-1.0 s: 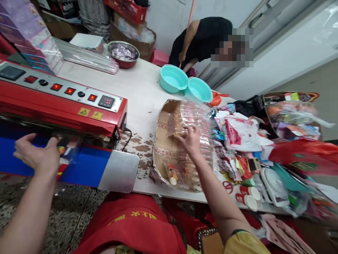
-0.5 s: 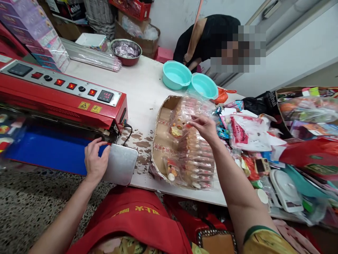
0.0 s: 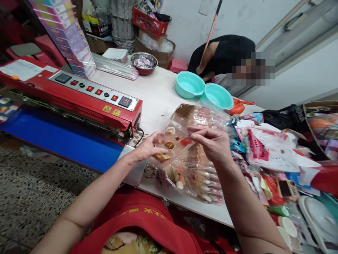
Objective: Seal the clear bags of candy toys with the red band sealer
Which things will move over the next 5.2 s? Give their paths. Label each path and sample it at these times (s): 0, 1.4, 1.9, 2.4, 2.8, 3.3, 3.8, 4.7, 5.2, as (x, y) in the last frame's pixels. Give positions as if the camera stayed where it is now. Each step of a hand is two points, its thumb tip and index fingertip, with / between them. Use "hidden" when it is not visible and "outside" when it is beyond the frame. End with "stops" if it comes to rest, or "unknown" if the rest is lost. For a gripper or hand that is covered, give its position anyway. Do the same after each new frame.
clear bag of candy toys: (171, 143) (119, 160) (118, 160) (93, 150) (63, 134) (63, 134) (63, 134) hidden hidden
clear bag of candy toys: hidden hidden hidden hidden (194, 125) (177, 137) (135, 164) (120, 164) (90, 150)
left hand: (166, 153)/(164, 136) (125, 139)/(127, 139) (123, 138)/(121, 139) (93, 133)/(84, 131) (115, 143)/(111, 140) (157, 150)/(152, 130) (137, 162)/(137, 153) (123, 139)/(122, 139) (90, 131)/(81, 130)
right hand: (192, 134)/(193, 137) (135, 143)/(138, 145) (133, 138)/(140, 137) (162, 131)/(167, 126) (205, 132)/(207, 134) (198, 129)/(199, 130) (154, 145)/(157, 148) (132, 140)/(138, 139) (159, 140)/(162, 138)

